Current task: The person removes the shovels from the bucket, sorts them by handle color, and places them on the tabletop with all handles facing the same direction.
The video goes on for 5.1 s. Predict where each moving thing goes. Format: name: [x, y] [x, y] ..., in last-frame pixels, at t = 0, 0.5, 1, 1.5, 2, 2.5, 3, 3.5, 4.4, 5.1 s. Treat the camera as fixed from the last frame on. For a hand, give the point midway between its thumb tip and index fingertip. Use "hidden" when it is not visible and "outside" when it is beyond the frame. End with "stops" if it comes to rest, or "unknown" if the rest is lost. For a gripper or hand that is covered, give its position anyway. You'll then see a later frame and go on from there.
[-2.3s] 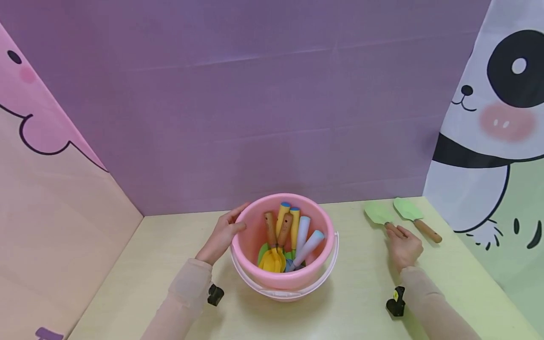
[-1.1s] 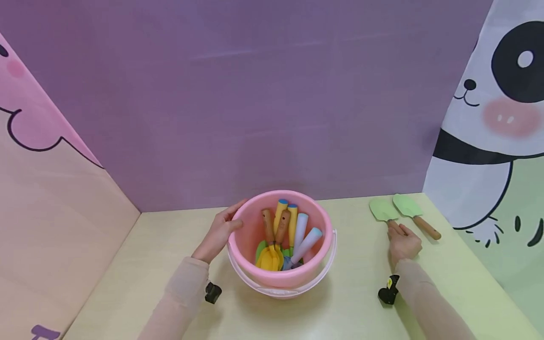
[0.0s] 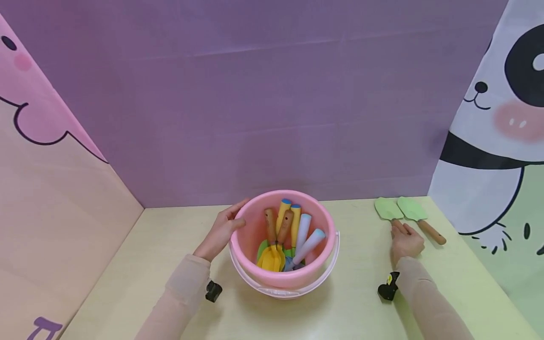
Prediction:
right hand: [388, 223] [388, 223] [389, 225] [392, 228] [393, 234] [395, 242] [394, 240] [378, 223] [325, 206] [288, 213]

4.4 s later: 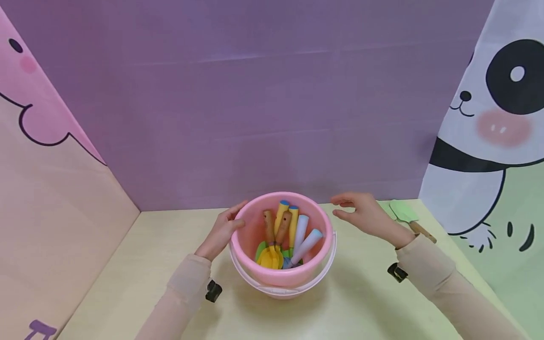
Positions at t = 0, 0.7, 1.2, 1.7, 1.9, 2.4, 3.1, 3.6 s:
right hand: [323, 206] [286, 213] [273, 214] [275, 218] [276, 220] [280, 226] stops

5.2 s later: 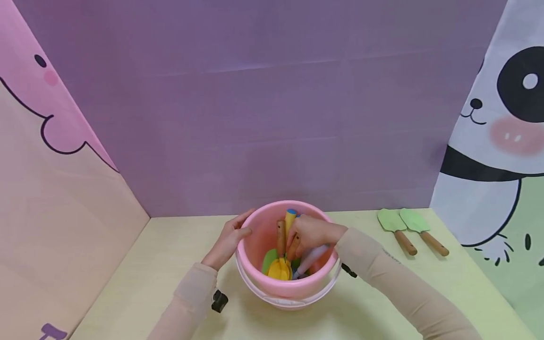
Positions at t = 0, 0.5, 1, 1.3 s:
yellow shovel with wooden handle: [289, 261] [293, 254] [301, 245] [305, 240]
right hand: [281, 253] [286, 247] [296, 236] [300, 233]

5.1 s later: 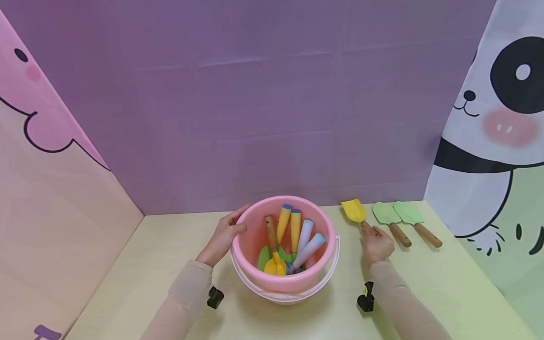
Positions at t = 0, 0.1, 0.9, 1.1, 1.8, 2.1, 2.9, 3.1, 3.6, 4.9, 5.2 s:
right hand: [357, 226] [358, 227] [356, 228] [357, 228] [365, 229] [366, 230] [363, 233] [364, 233] [364, 232] [319, 196] [292, 205]

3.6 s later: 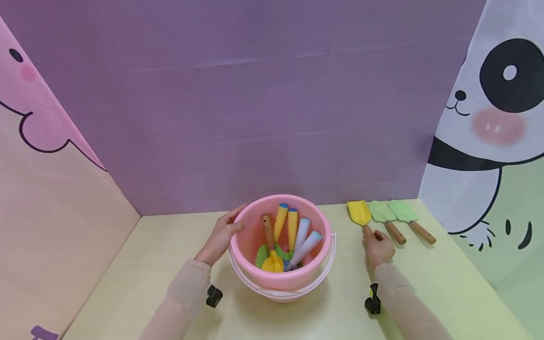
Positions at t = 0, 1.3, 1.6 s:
right hand: [360, 230] [316, 195] [290, 204]

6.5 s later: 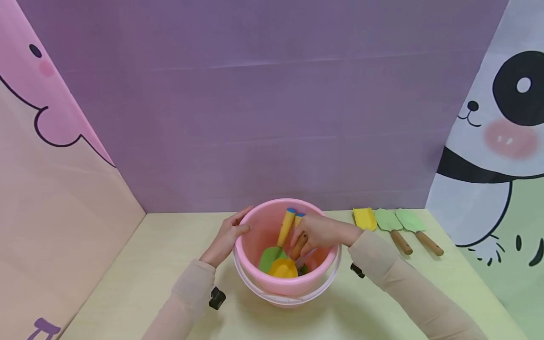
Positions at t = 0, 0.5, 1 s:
yellow shovel with wooden handle: [292, 259] [289, 240] [293, 232]
right hand: [285, 252] [292, 234] [297, 227]

